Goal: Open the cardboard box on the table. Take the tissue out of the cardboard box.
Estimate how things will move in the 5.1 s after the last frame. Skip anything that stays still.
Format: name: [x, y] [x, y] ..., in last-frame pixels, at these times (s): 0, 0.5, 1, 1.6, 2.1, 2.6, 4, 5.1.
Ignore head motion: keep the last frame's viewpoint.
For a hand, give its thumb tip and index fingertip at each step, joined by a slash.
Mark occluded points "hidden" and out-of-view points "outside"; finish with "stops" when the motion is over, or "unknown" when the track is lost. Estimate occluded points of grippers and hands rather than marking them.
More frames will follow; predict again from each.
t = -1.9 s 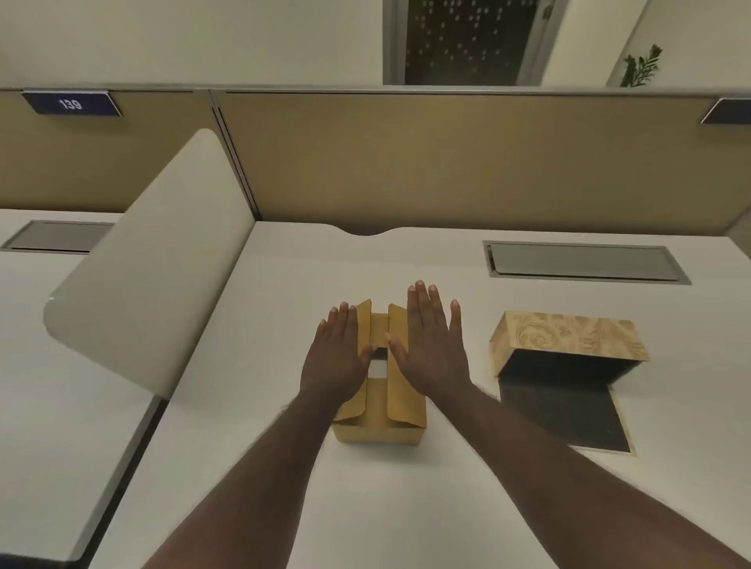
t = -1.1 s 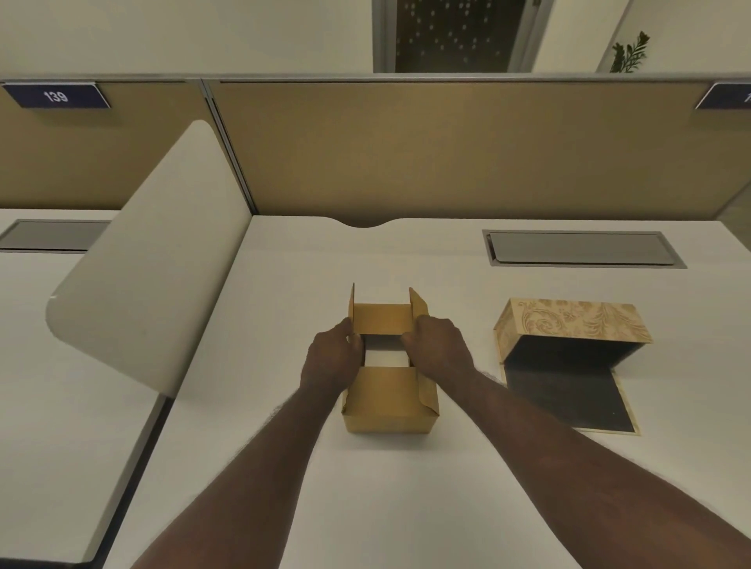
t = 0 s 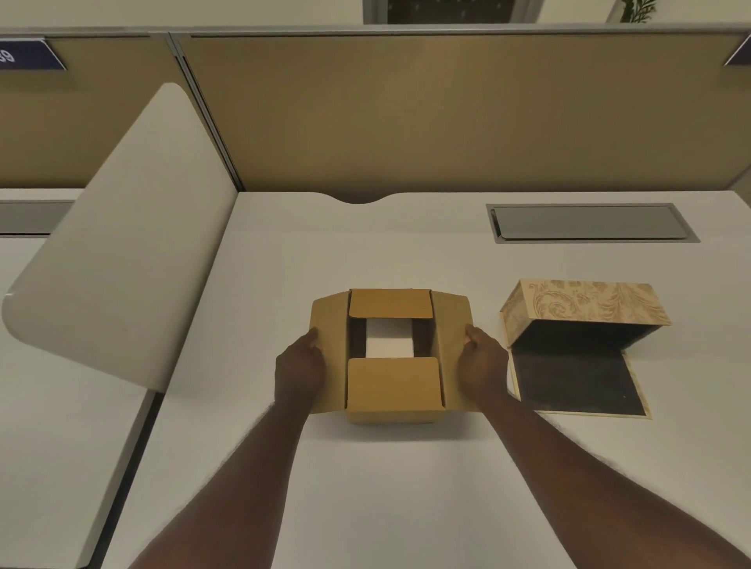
left hand: [312, 344]/[308, 329] [378, 324]/[375, 284] [355, 284]/[363, 287] [363, 273]/[376, 262] [369, 274]/[375, 270] [386, 331]/[374, 301] [375, 349]/[368, 361] [368, 340]/[376, 352]
right hand: [470, 341]/[470, 328] [382, 390]/[400, 358] [400, 397]/[396, 397] [399, 481]/[389, 451] [390, 481]/[385, 450] [386, 368]/[403, 347] [381, 340]/[392, 352] [377, 341]/[384, 346]

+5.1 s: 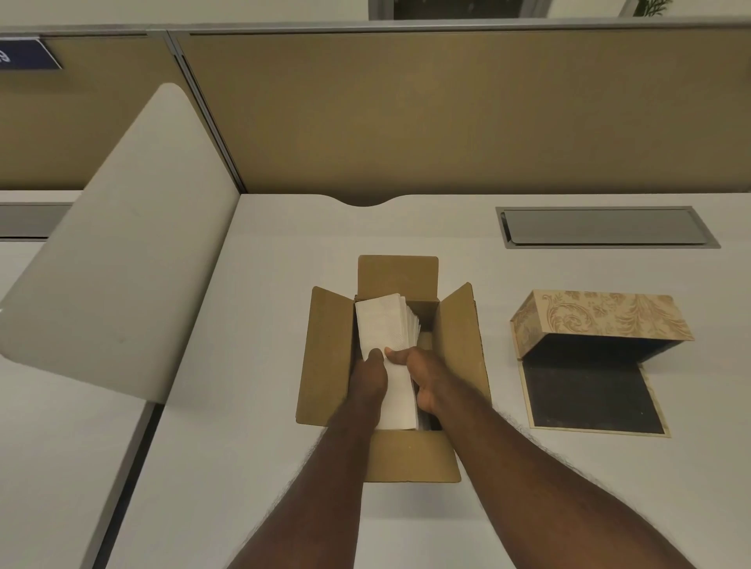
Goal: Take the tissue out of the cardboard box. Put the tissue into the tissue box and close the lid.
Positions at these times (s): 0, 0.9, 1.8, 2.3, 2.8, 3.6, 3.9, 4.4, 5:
stack of white tissues: [388, 360] [390, 361] [393, 350] [424, 375] [540, 365] outside outside outside [723, 389]
left hand: [374, 353]/[381, 365] [379, 352]/[391, 357] [384, 332]/[388, 342] [414, 334]/[417, 345] [471, 304]/[462, 331] [660, 318]/[605, 321] [663, 343]/[589, 315] [622, 362]/[557, 330] [585, 372]/[529, 358]
right hand: [383, 355]/[389, 358] [385, 354]/[386, 346] [391, 329]/[391, 327] [436, 325]/[432, 316] [513, 309]/[504, 307] [739, 319]/[720, 307] [735, 327]/[729, 314] [736, 375]/[707, 363] [667, 389]/[657, 384]

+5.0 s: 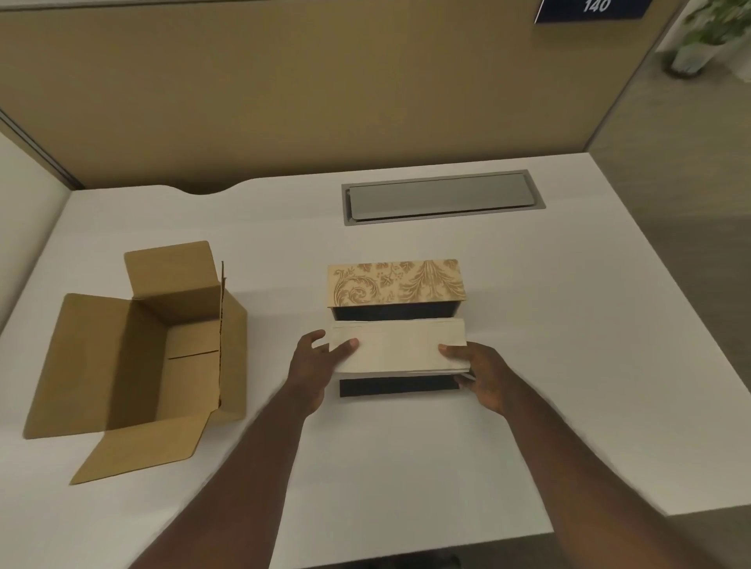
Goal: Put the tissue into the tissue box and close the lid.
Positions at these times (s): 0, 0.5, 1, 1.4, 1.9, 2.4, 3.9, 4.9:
stack of white tissues: [398, 347] [404, 330] [399, 326] [398, 327] [397, 327] [401, 340] stops
floral patterned tissue box: [397, 314] [397, 314] [397, 314] [397, 314] [397, 314] [396, 312] [395, 333] [399, 346]
left hand: [359, 342]/[330, 333] [361, 333]/[335, 331] [359, 328]/[334, 329] [359, 326]/[334, 328] [348, 330]/[344, 329] [350, 333]/[333, 284] [359, 362]/[337, 310] [356, 390]/[344, 348]
right hand: [439, 349]/[439, 345] [437, 329]/[441, 336] [436, 330]/[439, 337] [436, 329]/[439, 336] [435, 326]/[439, 337] [433, 330]/[470, 268] [454, 343]/[455, 305] [451, 377]/[453, 344]

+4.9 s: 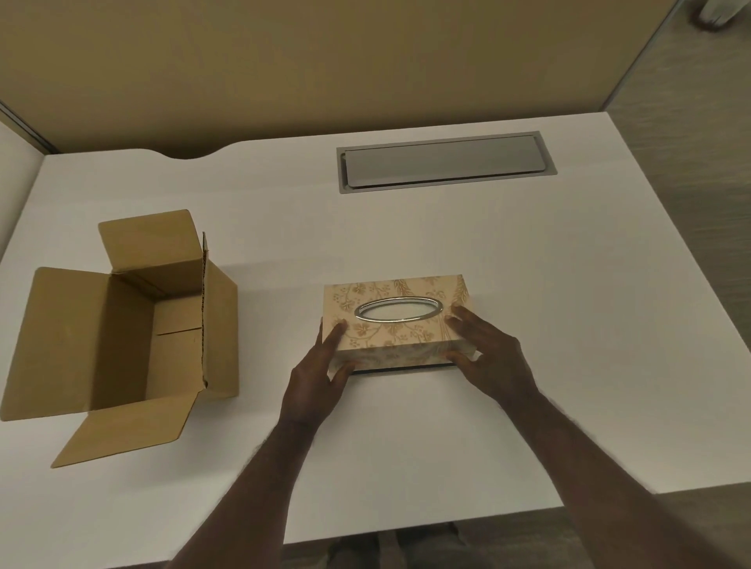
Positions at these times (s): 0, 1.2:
right hand: [451, 355]/[454, 321] [446, 370]/[452, 339]

